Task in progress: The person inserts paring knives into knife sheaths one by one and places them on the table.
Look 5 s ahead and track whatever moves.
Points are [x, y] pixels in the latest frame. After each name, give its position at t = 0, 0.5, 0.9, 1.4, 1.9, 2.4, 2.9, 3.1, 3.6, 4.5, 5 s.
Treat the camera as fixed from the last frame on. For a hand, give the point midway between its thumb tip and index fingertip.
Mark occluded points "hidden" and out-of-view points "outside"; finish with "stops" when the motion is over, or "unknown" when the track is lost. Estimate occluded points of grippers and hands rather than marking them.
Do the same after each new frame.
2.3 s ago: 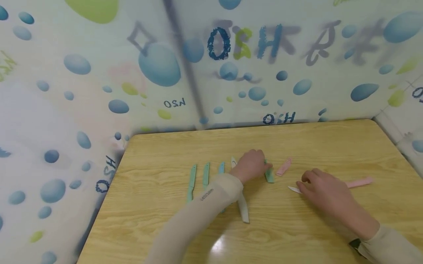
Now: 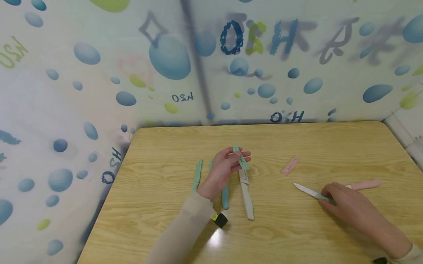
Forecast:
mint green knife sheath: [241, 158] [237, 160] [238, 163] [239, 165] [239, 166] [239, 166] stops
mint green paring knife: [320, 196] [313, 190] [300, 185] [289, 188] [277, 191] [272, 191] [273, 189] [273, 189] [271, 189] stops
left hand: [239, 151] [233, 152] [233, 156] [234, 158] [235, 158] [236, 159] stops
right hand: [318, 200] [310, 193] [297, 187] [285, 190] [274, 193] [268, 193] [269, 193] [269, 192] [267, 192] stops

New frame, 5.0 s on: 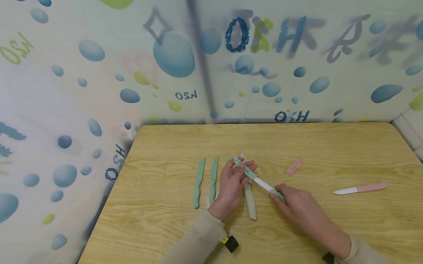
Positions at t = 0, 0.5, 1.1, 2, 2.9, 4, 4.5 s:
mint green knife sheath: [245, 168] [247, 170] [250, 172] [252, 173] [255, 174] [258, 170] [261, 170]
mint green paring knife: [273, 191] [272, 193] [272, 190] [269, 189] [270, 187] [263, 191] [263, 191]
left hand: [240, 161] [242, 162] [246, 163] [247, 165] [251, 167] [227, 157] [217, 159]

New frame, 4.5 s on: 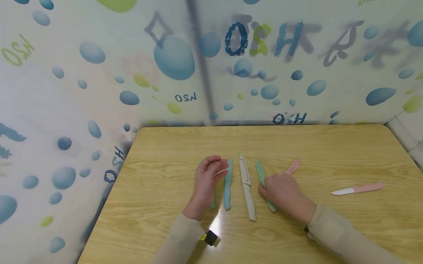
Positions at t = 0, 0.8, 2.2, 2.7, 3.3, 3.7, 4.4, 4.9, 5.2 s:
pink knife sheath: [292, 167] hidden [292, 172] [293, 173] hidden hidden [286, 153] [258, 157] [249, 159]
left hand: [217, 160] [216, 161] [221, 164] [267, 159] [294, 167] [290, 163] [284, 159] [259, 151] [249, 152]
right hand: [263, 189] [284, 173] [290, 172] [306, 168] [331, 168] [341, 172] [349, 182] [355, 189] [355, 191]

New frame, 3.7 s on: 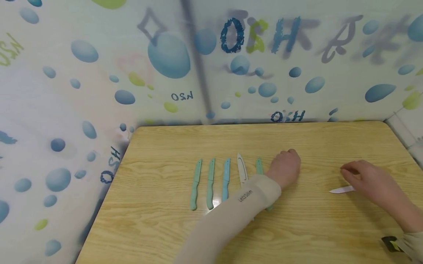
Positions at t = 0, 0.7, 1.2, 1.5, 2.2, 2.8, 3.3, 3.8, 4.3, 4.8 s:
pink knife sheath: hidden [284, 152] [256, 156] [247, 158] [239, 161] [239, 164] [241, 164] [243, 165] [245, 166] [246, 167]
pink paring knife: [350, 188] [350, 188] [355, 192] [353, 192] [349, 191] [320, 192] [301, 194] [287, 195] [282, 195] [280, 194]
left hand: [288, 162] [282, 158] [257, 150] [247, 151] [236, 155] [235, 157] [236, 158] [239, 158] stops
right hand: [340, 171] [348, 180] [354, 187] [354, 189] [347, 186] [317, 188] [298, 188] [284, 189] [278, 191] [276, 190]

